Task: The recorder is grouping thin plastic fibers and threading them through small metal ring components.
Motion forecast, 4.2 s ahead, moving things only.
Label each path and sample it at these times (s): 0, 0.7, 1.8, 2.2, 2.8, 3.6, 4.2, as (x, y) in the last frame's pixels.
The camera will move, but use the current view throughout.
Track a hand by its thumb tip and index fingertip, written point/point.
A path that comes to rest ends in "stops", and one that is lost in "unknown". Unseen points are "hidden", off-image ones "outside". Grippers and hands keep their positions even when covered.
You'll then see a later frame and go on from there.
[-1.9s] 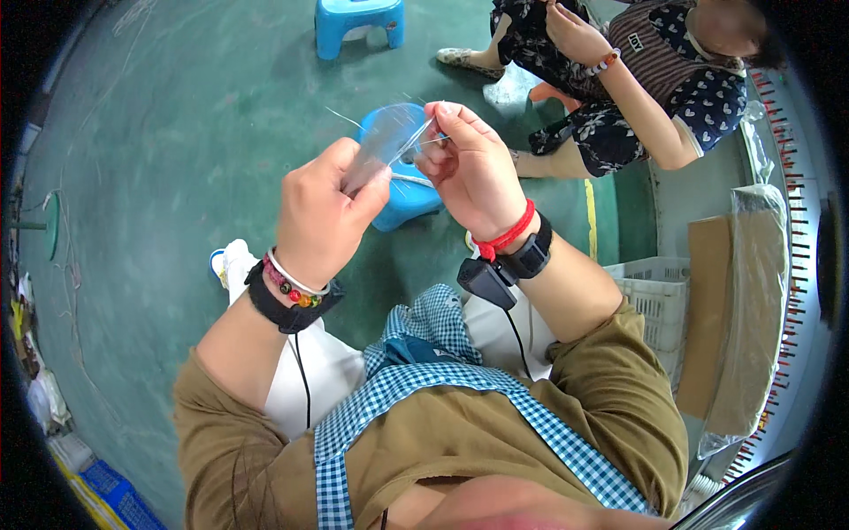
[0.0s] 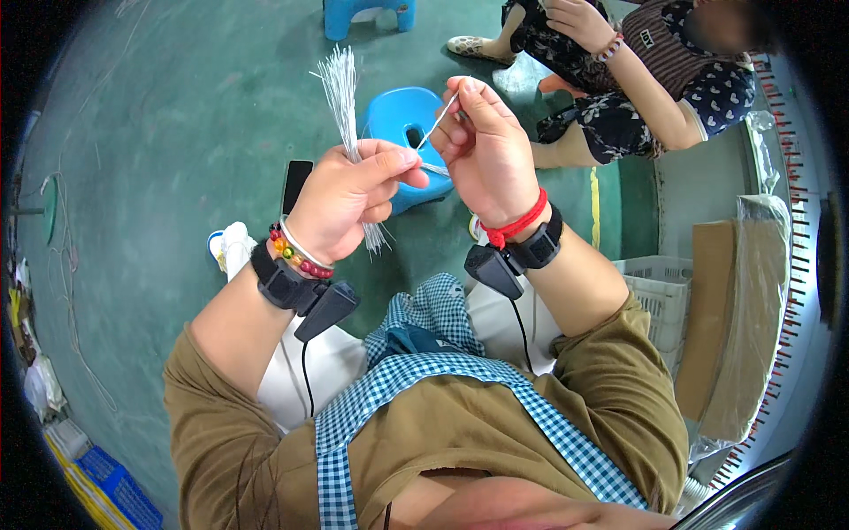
thin strand of grouped white fibers: (438, 121) (436, 118) (437, 114) (440, 116) (417, 123) (421, 125) (424, 127)
left hand: (401, 149)/(414, 162) (405, 153)/(405, 164) (397, 147)/(390, 159) (406, 157)/(391, 162) (379, 162)/(368, 169) (380, 164)/(376, 172) (390, 164)/(391, 170)
right hand: (466, 85)/(454, 87) (469, 83)/(456, 85) (478, 80)/(462, 80) (484, 75)/(462, 78) (461, 85)/(444, 94) stops

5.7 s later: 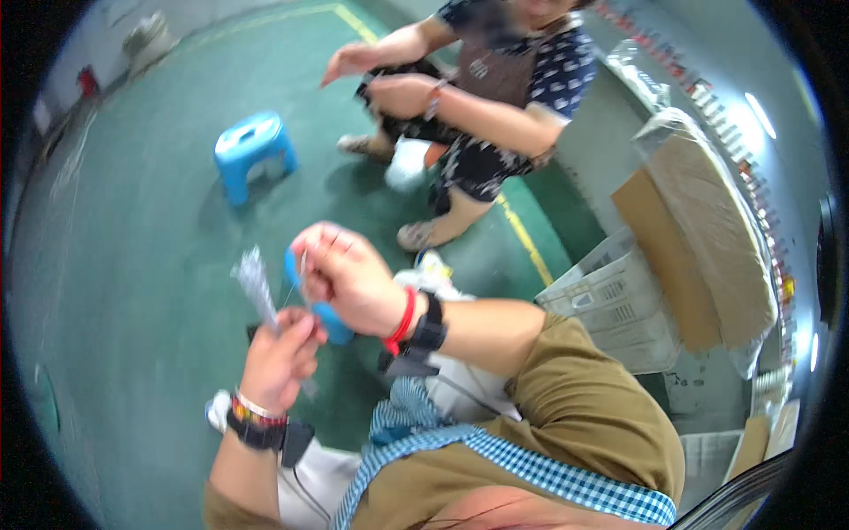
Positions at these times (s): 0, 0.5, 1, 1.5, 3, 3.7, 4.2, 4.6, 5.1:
large bundle of silvery plastic fibers: (272, 322) (261, 328) (264, 328) (243, 326) (165, 376) (168, 376) (169, 378) (165, 388) (166, 371)
small bundle of silvery plastic fibers: (312, 303) (312, 303) (312, 303) (312, 303) (332, 290) (346, 262) (347, 269) (361, 255) (361, 255)
thin strand of grouped white fibers: (297, 281) (303, 271) (302, 280) (266, 260) hidden hidden hidden hidden hidden
left hand: (304, 319)/(309, 322) (289, 320)/(295, 325) (294, 320)/(300, 328) (270, 307)/(279, 311) (175, 350)/(190, 344) (179, 349)/(195, 346) (185, 354)/(200, 354) (177, 362)/(191, 360) (184, 347)/(198, 350)
right hand: (310, 240)/(299, 250) (314, 230)/(302, 246) (309, 236)/(298, 249) (283, 289)/(272, 290) (345, 291)/(342, 288) (341, 264)/(336, 259) (336, 260)/(337, 260) (315, 275)/(316, 273) (273, 353)/(260, 348)

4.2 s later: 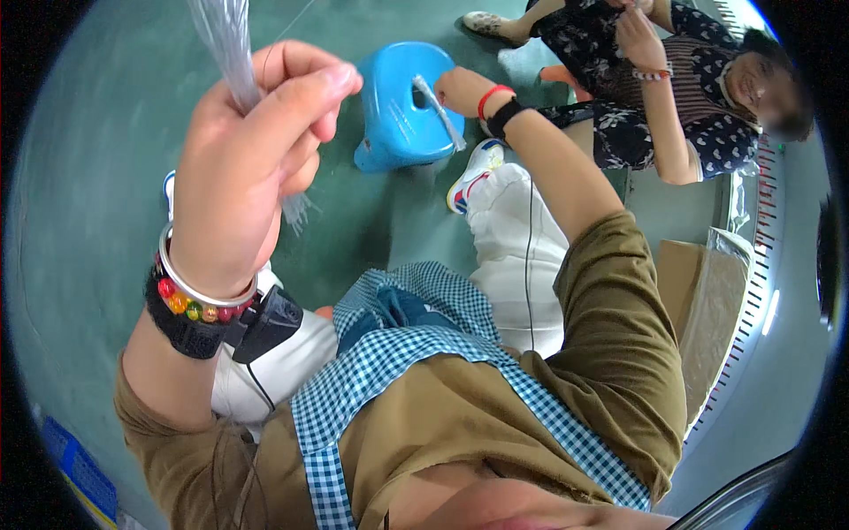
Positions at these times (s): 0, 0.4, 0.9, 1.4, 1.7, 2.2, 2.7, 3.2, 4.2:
large bundle of silvery plastic fibers: (248, 95) (231, 108) (241, 83) (375, 53) (351, 77) (420, 50) (456, 44) (456, 40) (457, 72)
small bundle of silvery plastic fibers: (439, 113) (457, 113) stops
single thin plastic fiber: (295, 20) (266, 25) hidden hidden hidden hidden (499, 15) hidden hidden
left hand: (328, 70)/(342, 87) (314, 70)/(331, 85) (317, 61)/(336, 79) (394, 23)/(405, 56) (373, 56)/(377, 87) (450, 19)/(453, 64) (479, 32)/(480, 65) (475, 36)/(477, 63) (484, 80)/(493, 107)
right hand: (444, 97)/(443, 98) (407, 96)/(407, 95) (455, 156)/(435, 137) outside (605, 502)/(592, 509) (718, 448)/(742, 449) (735, 424)/(756, 425) (762, 369)/(792, 352) (570, 104)/(574, 81)

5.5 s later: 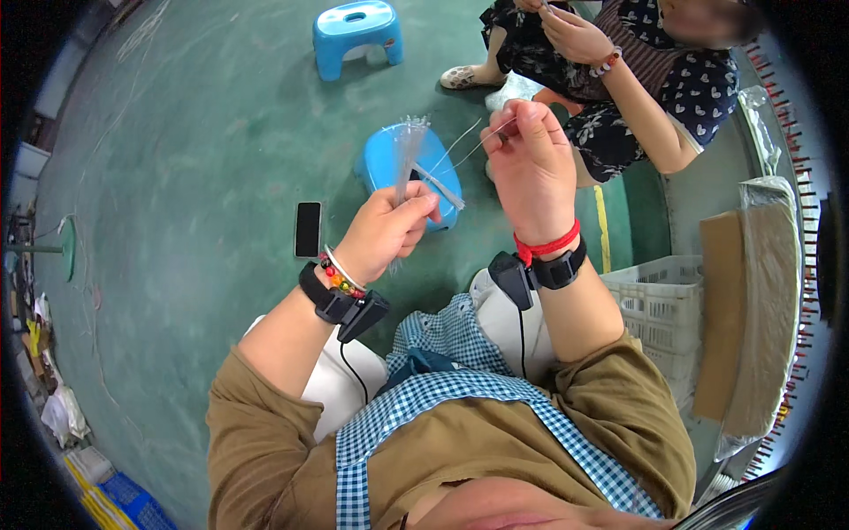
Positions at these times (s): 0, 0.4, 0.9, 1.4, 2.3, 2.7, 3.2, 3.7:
large bundle of silvery plastic fibers: (401, 193) (396, 198) (402, 202) (331, 167) (376, 186) (371, 186) (359, 187) (359, 184)
single thin plastic fiber: (471, 151) (445, 147) (459, 155) (443, 199) (426, 194) (430, 175) (423, 176) (423, 179)
left hand: (434, 199)/(430, 219) (427, 197)/(425, 219) (433, 206)/(429, 223) (370, 145)/(378, 138) (423, 191)/(425, 188) (418, 192)/(423, 189) (401, 180)/(410, 185) (403, 178)/(412, 181)
right hand: (530, 108)/(518, 110) (481, 128)/(467, 126) (507, 115)/(500, 120) (473, 134)/(478, 143) (440, 161)/(438, 161) (449, 157)/(447, 157) (441, 167)/(438, 167) (434, 173)/(432, 171)

